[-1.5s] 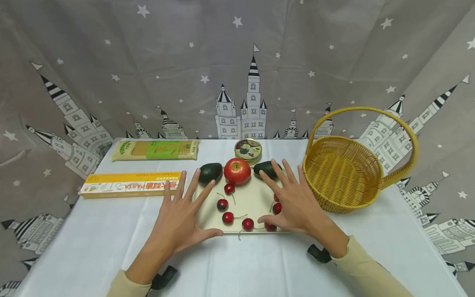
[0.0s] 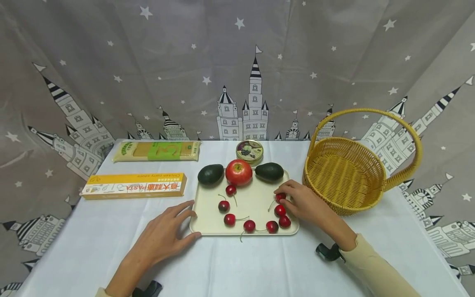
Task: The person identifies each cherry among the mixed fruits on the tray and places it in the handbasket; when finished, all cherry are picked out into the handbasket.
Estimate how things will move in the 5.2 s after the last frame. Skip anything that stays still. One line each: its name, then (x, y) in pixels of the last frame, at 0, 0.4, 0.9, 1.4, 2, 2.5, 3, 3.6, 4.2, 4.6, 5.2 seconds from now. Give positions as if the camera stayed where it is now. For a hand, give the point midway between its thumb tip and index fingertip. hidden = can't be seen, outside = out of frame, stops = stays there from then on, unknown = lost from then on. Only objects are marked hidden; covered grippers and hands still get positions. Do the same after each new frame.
red cherry: (281, 197) (281, 197) (284, 186) (302, 169) (319, 163) (325, 167) (327, 168) (325, 168) (324, 174) stops
right hand: (269, 197) (269, 197) (273, 189) (292, 171) (308, 165) (314, 168) (316, 169) (315, 169) (316, 167) (306, 173) (287, 194)

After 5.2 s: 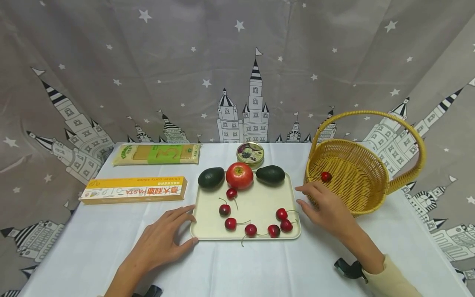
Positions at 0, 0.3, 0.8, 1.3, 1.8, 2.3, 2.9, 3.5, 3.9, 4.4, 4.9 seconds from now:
red cherry: (281, 214) (281, 214) (281, 213) (281, 212) (284, 205) (297, 195) (315, 182) (324, 180) (327, 181) (328, 179) (324, 176)
right hand: (288, 197) (279, 207) (271, 213) (270, 214) (274, 208) (287, 197) (306, 184) (315, 183) (317, 181) (317, 181) (313, 178)

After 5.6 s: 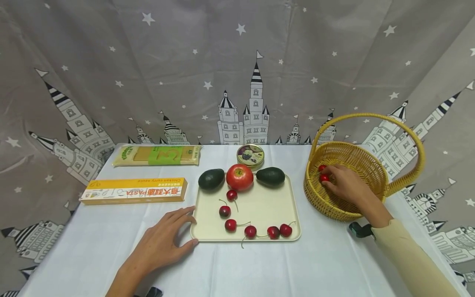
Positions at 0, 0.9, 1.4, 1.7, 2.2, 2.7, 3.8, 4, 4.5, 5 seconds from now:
red cherry: (286, 230) (286, 230) (286, 230) (286, 230) (286, 230) (286, 230) (289, 224) (292, 219) (301, 204) (308, 194)
right hand: (313, 178) (311, 177) (293, 191) (284, 204) (274, 222) (275, 231) (278, 227) (281, 222) (289, 207) (297, 196)

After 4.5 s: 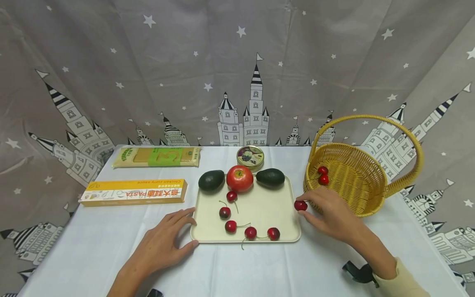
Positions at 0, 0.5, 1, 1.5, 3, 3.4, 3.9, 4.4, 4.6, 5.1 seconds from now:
red cherry: (301, 205) (308, 195) (315, 188) (318, 182) stops
right hand: (289, 208) (297, 197) (304, 190) (308, 184) (312, 181) (312, 183) (312, 184) (309, 179) (305, 178) (292, 183)

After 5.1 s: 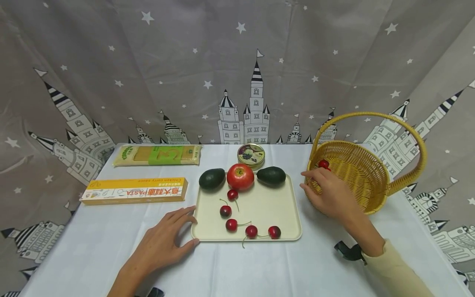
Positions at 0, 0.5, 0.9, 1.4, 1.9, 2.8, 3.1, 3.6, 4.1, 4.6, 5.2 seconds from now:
red cherry with a dark patch: (275, 232) (275, 232) (275, 232) (275, 232) (274, 231) (279, 218) (282, 212) (295, 198) (308, 185) (316, 181) (323, 182)
right hand: (293, 181) (279, 196) (269, 208) (262, 222) (261, 230) (267, 222) (271, 216) (282, 202) (297, 189) (305, 184) (311, 183)

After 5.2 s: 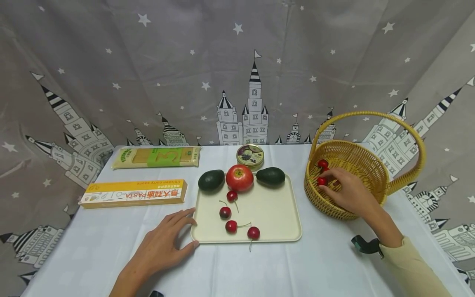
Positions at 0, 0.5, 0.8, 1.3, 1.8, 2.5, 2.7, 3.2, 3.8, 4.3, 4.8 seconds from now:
right hand: (311, 183) (310, 186) (309, 187) (309, 188) (309, 188) (305, 178) (297, 178) (280, 189) (263, 208) (250, 226) (243, 236)

